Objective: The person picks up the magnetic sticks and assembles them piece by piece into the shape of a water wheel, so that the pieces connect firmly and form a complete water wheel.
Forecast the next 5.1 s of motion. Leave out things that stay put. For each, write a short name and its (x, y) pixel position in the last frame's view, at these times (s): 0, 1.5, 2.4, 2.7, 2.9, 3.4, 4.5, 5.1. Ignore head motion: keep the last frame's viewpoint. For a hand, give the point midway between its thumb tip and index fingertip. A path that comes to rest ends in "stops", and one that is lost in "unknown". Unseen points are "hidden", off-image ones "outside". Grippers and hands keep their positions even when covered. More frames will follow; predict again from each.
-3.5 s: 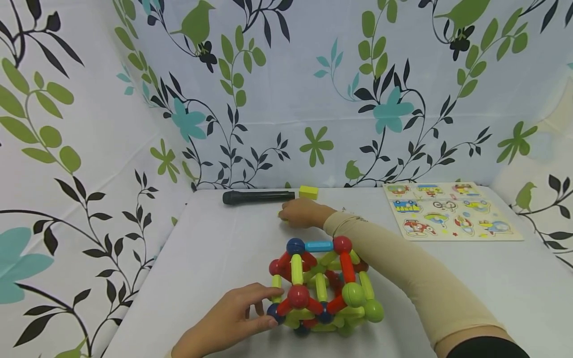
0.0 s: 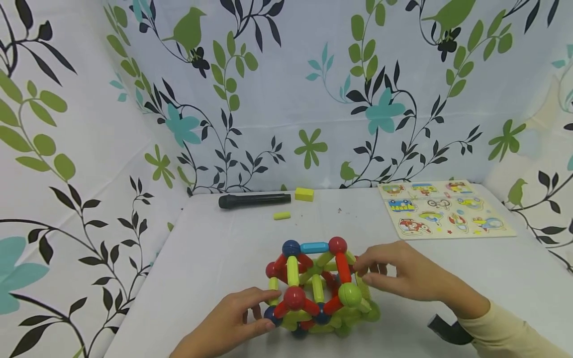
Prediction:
short lime-green magnetic stick: (282, 216) (280, 216) (301, 206) (317, 232) (319, 266) (315, 295) (316, 297) (324, 296)
right hand: (352, 271) (278, 219) (301, 214) (314, 239) (316, 270) (312, 301) (311, 304) (353, 266)

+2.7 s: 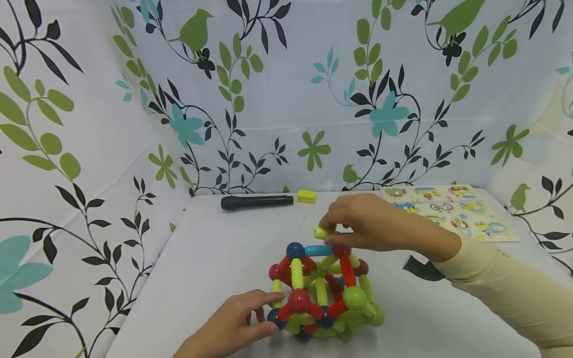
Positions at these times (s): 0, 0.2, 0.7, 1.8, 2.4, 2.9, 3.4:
multicolored magnetic stick-and-ball wheel: (325, 290) (325, 290) (325, 290) (325, 290) (325, 290) (326, 289) (328, 271)
short lime-green magnetic stick: (368, 310) (368, 310) (368, 310) (368, 310) (368, 310) (368, 310) (368, 285)
short lime-green magnetic stick: (322, 234) (325, 268) (321, 298) (320, 299) (328, 298) (328, 298) (330, 274)
right hand: (319, 241) (322, 272) (317, 304) (316, 306) (358, 268) (365, 287) (363, 269)

